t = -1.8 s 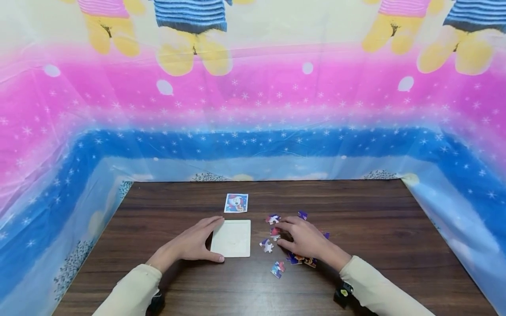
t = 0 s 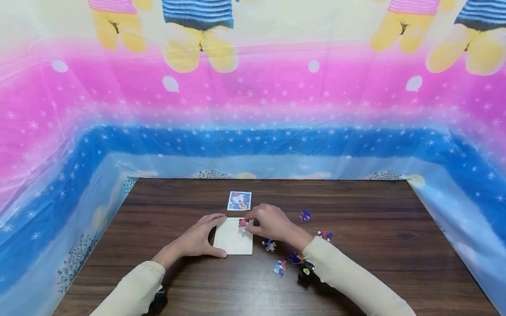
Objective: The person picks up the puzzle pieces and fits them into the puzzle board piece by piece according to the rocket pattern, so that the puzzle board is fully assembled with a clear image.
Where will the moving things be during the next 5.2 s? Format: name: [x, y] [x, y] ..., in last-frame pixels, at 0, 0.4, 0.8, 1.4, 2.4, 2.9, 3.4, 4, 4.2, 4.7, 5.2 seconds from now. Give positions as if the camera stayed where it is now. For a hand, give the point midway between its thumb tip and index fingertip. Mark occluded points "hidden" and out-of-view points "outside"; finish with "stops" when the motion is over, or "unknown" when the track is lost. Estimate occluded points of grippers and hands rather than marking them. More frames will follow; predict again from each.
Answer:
red and white corner puzzle piece: [243, 225] [231, 225] [229, 226] [224, 225] stops
white, red and purple edge puzzle piece: [277, 218] [277, 218] [277, 218] [277, 218] [277, 218] [275, 218] [275, 217] [275, 218] [274, 216] [265, 216] [244, 221]
right hand: [240, 221] [230, 222] [228, 223] [222, 221] [257, 211] [270, 211] [271, 213] [271, 215] [271, 213] [261, 213] [241, 218]

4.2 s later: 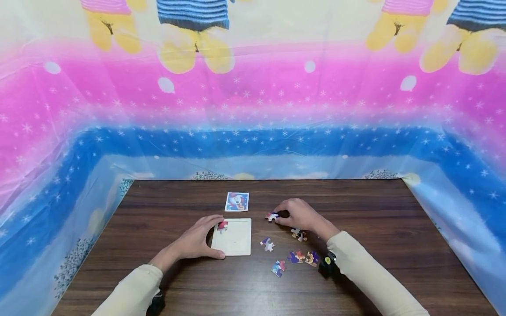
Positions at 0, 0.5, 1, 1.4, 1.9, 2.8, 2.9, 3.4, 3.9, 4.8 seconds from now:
white, red and purple edge puzzle piece: [272, 217] [263, 216] [242, 222] [234, 225] stops
right hand: [268, 213] [259, 213] [239, 219] [233, 220] [231, 222] [230, 223] [230, 223] [240, 218] [266, 211] [297, 210]

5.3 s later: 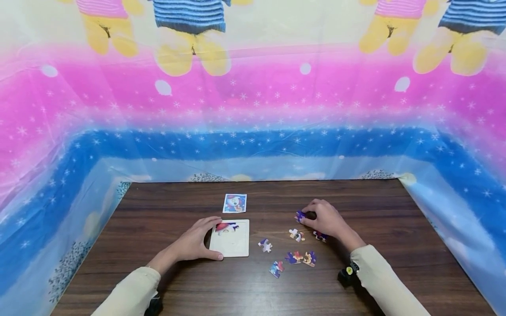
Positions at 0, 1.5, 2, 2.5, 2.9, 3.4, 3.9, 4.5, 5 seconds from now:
dark purple corner puzzle piece: [300, 217] [256, 223] [243, 225] [240, 226] stops
right hand: [294, 213] [251, 220] [239, 221] [237, 222] [237, 223] [237, 224] [246, 221] [259, 235] [259, 239]

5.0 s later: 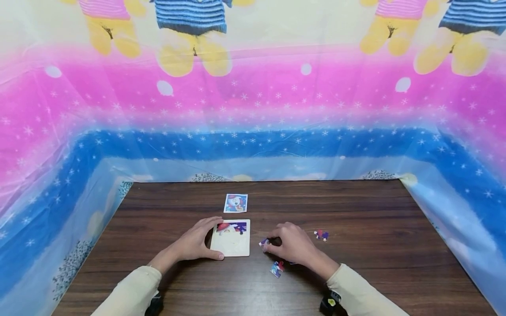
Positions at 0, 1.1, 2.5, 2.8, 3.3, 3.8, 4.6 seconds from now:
pale lilac puzzle piece with purple edge: [265, 244] [267, 244] [253, 235] [241, 234] [226, 232] [222, 235] [221, 235]
right hand: [259, 239] [262, 241] [248, 233] [237, 231] [224, 230] [220, 230] [219, 232]

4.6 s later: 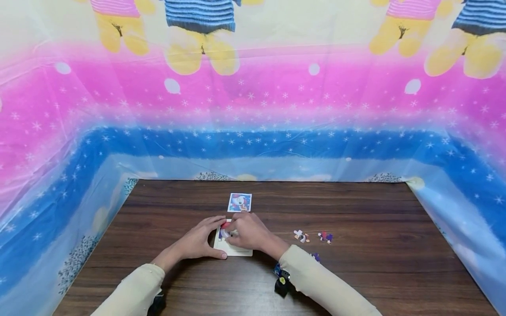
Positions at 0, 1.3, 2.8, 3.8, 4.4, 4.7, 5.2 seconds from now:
white and orange center puzzle piece: [301, 236] hidden [299, 234] [290, 230] [261, 229] [248, 230] [236, 233]
right hand: [222, 231] [253, 223] [293, 229] [286, 226] [259, 226] [246, 227] [234, 231]

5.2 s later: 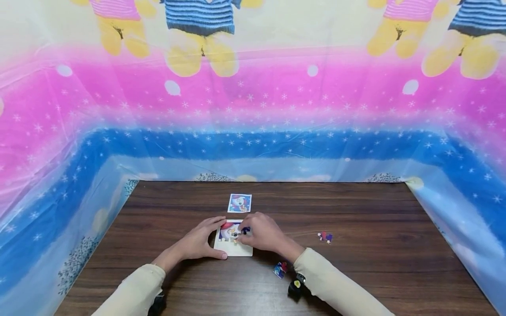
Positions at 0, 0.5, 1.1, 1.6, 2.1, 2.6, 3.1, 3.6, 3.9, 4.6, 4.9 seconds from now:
red and purple puzzle piece with white tab: [326, 237] [326, 237] [326, 237] [326, 237] [326, 236] [326, 236] [325, 236] [324, 237] [312, 231] [266, 230] [254, 232]
right hand: [234, 231] [233, 231] [233, 230] [266, 221] [302, 225] [318, 232] [319, 234] [318, 234] [308, 229] [264, 228] [251, 229]

